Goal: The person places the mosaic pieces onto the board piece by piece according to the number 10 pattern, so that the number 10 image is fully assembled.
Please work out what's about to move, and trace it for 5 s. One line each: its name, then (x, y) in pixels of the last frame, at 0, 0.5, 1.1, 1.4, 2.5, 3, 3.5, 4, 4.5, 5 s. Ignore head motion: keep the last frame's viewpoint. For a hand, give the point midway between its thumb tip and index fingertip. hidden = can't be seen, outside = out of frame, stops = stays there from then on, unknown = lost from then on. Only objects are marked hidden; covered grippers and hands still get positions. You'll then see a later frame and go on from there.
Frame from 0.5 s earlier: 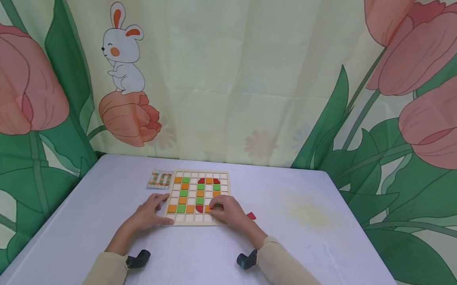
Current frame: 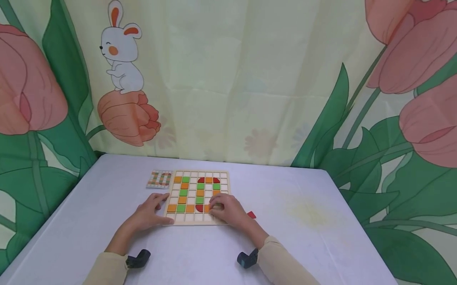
red quarter-circle mosaic piece: (251, 215) (251, 215) (251, 215) (251, 215) (248, 215) (246, 214) (235, 211) (221, 209) (217, 208) (217, 208)
right hand: (211, 211) (225, 210) (244, 217) (250, 218) (246, 218) (244, 217) (233, 214) (219, 212) (215, 210) (217, 209)

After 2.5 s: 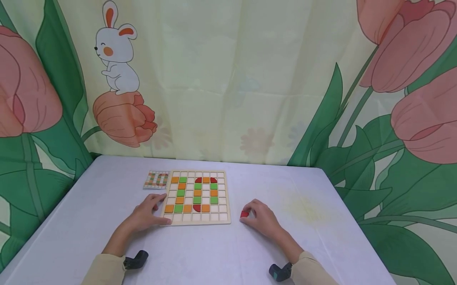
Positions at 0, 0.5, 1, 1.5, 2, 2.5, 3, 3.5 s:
red quarter-circle mosaic piece: (245, 214) (243, 213) (232, 210) (219, 208) (214, 207) (214, 208) (214, 208) hidden
right hand: (244, 217) (241, 216) (231, 213) (217, 211) (212, 209) (214, 208) (216, 209) unknown

